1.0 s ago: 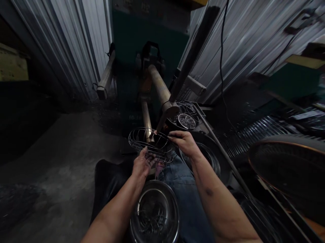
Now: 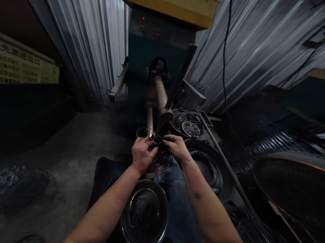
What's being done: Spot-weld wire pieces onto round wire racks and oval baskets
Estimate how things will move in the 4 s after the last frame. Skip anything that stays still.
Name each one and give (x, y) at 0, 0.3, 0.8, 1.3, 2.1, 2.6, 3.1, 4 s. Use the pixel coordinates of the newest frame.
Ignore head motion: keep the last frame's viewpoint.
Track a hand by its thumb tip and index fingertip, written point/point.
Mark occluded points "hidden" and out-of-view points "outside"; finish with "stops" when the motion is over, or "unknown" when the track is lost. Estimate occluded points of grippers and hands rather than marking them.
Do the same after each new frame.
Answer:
left hand: (156, 147)/(155, 144) (156, 145)/(156, 144) (151, 151)/(151, 145) (152, 161)/(154, 151) (152, 162)/(150, 147) (154, 160)/(151, 146) (157, 161)/(152, 147) unknown
right hand: (162, 140)/(161, 140) (161, 139)/(160, 139) (167, 141)/(165, 140) (172, 160)/(171, 157) (166, 148)/(166, 146) (165, 146)/(166, 145) (168, 148)/(167, 146) (166, 143)/(166, 142)

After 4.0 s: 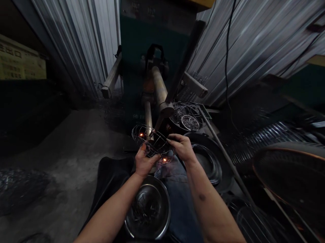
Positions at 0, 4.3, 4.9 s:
round wire rack: (152, 142) (182, 152) (153, 141)
right hand: (167, 140)/(166, 139) (167, 171)/(171, 157) (148, 158)/(145, 149)

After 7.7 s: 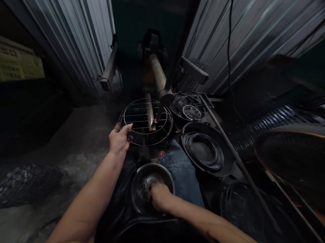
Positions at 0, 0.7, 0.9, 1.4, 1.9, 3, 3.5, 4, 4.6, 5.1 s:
round wire rack: (146, 122) (147, 118) (146, 116) stops
left hand: (133, 124)/(126, 125) (134, 121)/(127, 121) (133, 119)/(127, 119) (132, 116)/(126, 116) (132, 114)/(127, 114) (134, 115)/(128, 116) stops
right hand: (155, 201)/(152, 199) (158, 134)/(155, 134) (156, 135)/(153, 135) (157, 130)/(155, 130) (156, 128)/(155, 129) (159, 143)/(157, 140) (150, 184)/(149, 183) (151, 184)/(148, 182) (154, 129)/(150, 129) (153, 130)/(152, 130)

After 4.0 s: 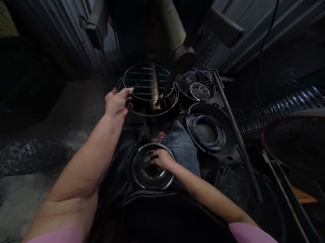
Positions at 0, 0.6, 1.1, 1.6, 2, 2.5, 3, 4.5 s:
left hand: (133, 88)/(124, 90) (133, 87)/(122, 87) (134, 87)/(123, 90) (135, 86)/(127, 88) (137, 85)/(128, 87) (138, 84)/(127, 87) (134, 79)/(128, 83) (132, 93)/(121, 94)
right hand: (151, 162)/(149, 160) (158, 106)/(153, 106) (157, 107)/(156, 107) (159, 108)/(158, 108) (160, 105)/(158, 106) (161, 105)/(160, 105) unknown

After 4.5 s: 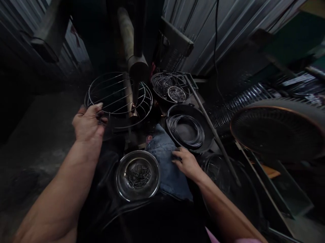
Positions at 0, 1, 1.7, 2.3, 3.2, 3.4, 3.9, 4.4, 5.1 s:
round wire rack: (119, 100) (118, 98) (118, 97) (121, 97) (124, 98) (128, 98) (118, 102) (112, 100) (117, 100)
left hand: (102, 106)/(91, 108) (102, 104)/(93, 106) (105, 103)/(95, 104) (107, 101)/(97, 104) (106, 96)/(98, 99) (106, 96)/(98, 96) (101, 104)/(91, 106) (99, 104)/(88, 107) (105, 105)/(95, 106)
right hand: (175, 160)/(171, 157) (131, 120)/(127, 120) (133, 117)/(133, 117) (135, 117)/(134, 118) (139, 118)/(137, 115) (137, 156)/(136, 155) (142, 172)/(139, 172) (130, 115)/(132, 114) (132, 115)/(133, 115)

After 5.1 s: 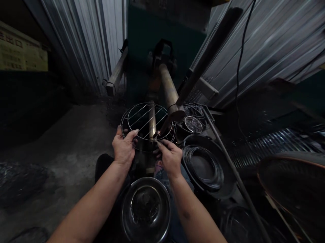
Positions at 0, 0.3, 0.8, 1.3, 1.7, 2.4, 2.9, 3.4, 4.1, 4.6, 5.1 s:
round wire rack: (148, 126) (149, 125) (149, 125) (150, 125) (151, 125) (151, 125) (143, 133) (141, 134) (142, 133) (142, 134) hidden
left hand: (139, 129)/(129, 128) (139, 127)/(129, 126) (140, 125)/(130, 124) (141, 125)/(130, 124) (140, 124)/(131, 125) (133, 119)/(129, 119) (129, 132)/(119, 131) (116, 139)/(115, 142) (118, 140)/(116, 144) (112, 130)/(115, 137) unknown
right hand: (158, 142)/(157, 141) (158, 140)/(158, 140) (159, 139)/(159, 139) (158, 144)/(157, 143) (158, 144)/(156, 143) (152, 184)/(148, 181) (143, 220)/(141, 211) (150, 199)/(148, 197) (152, 204)/(153, 199) (153, 207)/(155, 201) (155, 210)/(153, 205)

